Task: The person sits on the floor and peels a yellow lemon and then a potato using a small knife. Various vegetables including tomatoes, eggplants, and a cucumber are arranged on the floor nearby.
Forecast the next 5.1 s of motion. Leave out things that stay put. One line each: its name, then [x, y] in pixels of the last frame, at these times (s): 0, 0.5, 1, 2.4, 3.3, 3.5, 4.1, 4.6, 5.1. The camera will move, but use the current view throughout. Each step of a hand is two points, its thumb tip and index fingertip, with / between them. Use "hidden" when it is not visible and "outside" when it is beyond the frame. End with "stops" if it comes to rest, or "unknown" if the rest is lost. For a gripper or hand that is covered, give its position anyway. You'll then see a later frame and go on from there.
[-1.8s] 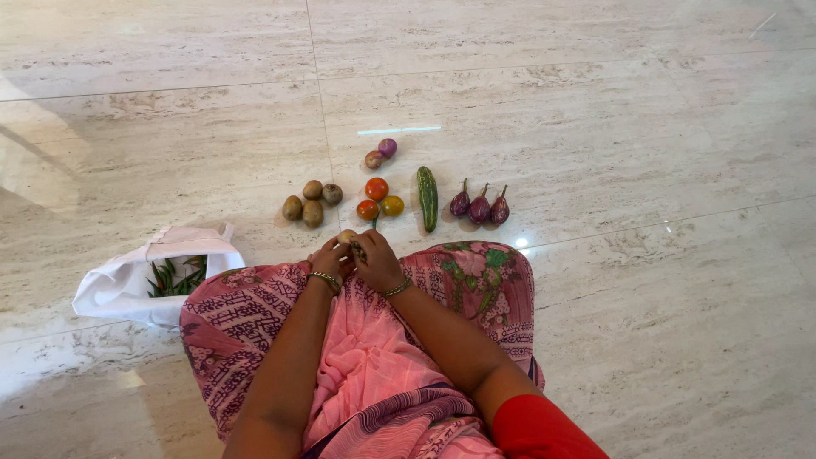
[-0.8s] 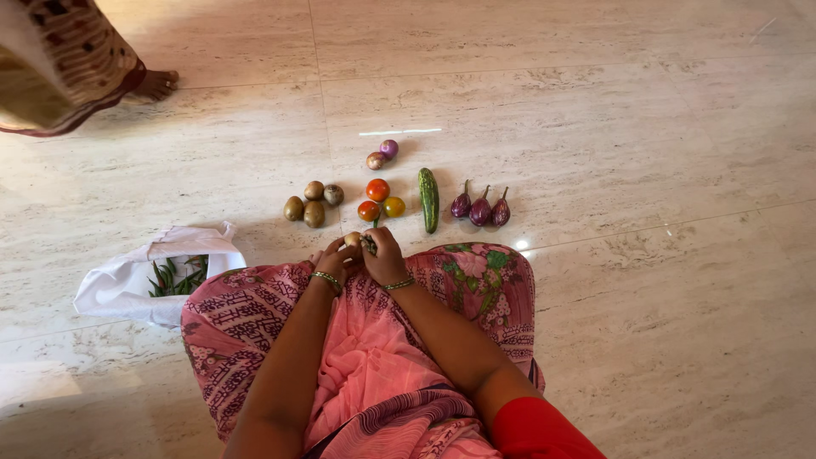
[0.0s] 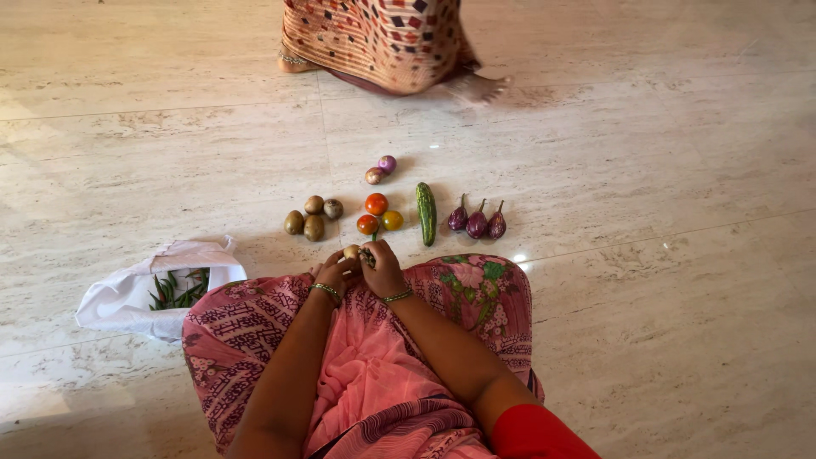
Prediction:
pale brown potato: [352, 252] [348, 252] [358, 256] [355, 256] [343, 243] [331, 238] [276, 251] [281, 247] [286, 242]
left hand: [352, 258]/[351, 249] [350, 257]/[346, 250] [361, 264]/[356, 254] [364, 260]/[355, 253] [361, 249]/[343, 239] [346, 241]/[330, 239] [293, 246]/[281, 264] [297, 234]/[268, 237] [175, 282]/[173, 288]
right hand: [363, 257]/[364, 248] [362, 261]/[363, 250] [372, 252]/[376, 246] [375, 252]/[374, 249] [366, 256]/[364, 247] [358, 264]/[356, 252] [357, 269]/[355, 259] stops

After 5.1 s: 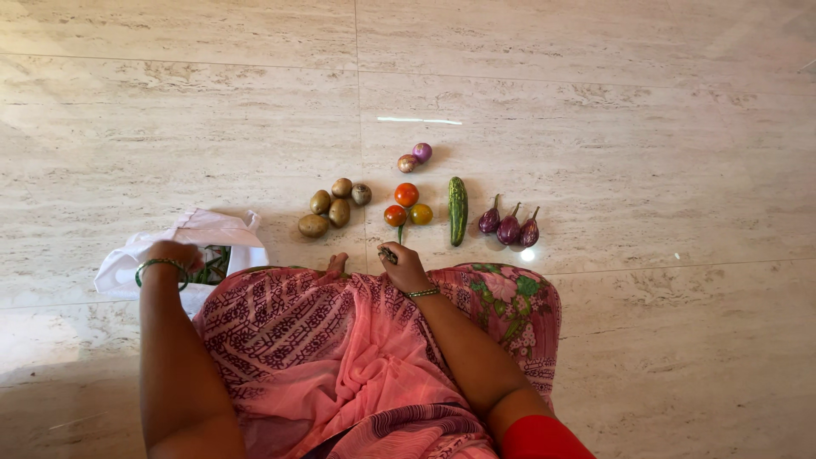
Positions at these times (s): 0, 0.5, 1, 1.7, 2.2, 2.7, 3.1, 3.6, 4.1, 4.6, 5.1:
bunch of dark green stems and scraps: [388, 255] [388, 254] [387, 254] [389, 254] [389, 253] [389, 250] [413, 233] [399, 243] [397, 243] stops
thin green chili stem: hidden hidden hidden hidden hidden hidden [344, 242] [385, 245] [386, 248] [383, 245] [381, 239]
left hand: [191, 250]/[188, 255] [228, 268]/[206, 256] [226, 281]/[217, 266] [192, 255]/[180, 253] [188, 258]/[179, 256] [148, 230]/[151, 224] [340, 230]/[333, 217] [383, 251]/[387, 242] [385, 256]/[389, 243] [380, 253]/[384, 243] [377, 250]/[379, 241]
right hand: [381, 257]/[381, 248] [380, 256]/[380, 247] [380, 257]/[381, 247] [381, 256]/[382, 247] [382, 254]/[383, 246] [382, 251]/[384, 243] [406, 233]/[406, 224] [392, 244]/[393, 232] [392, 243]/[392, 231] [388, 244]/[390, 233] [386, 244]/[389, 235]

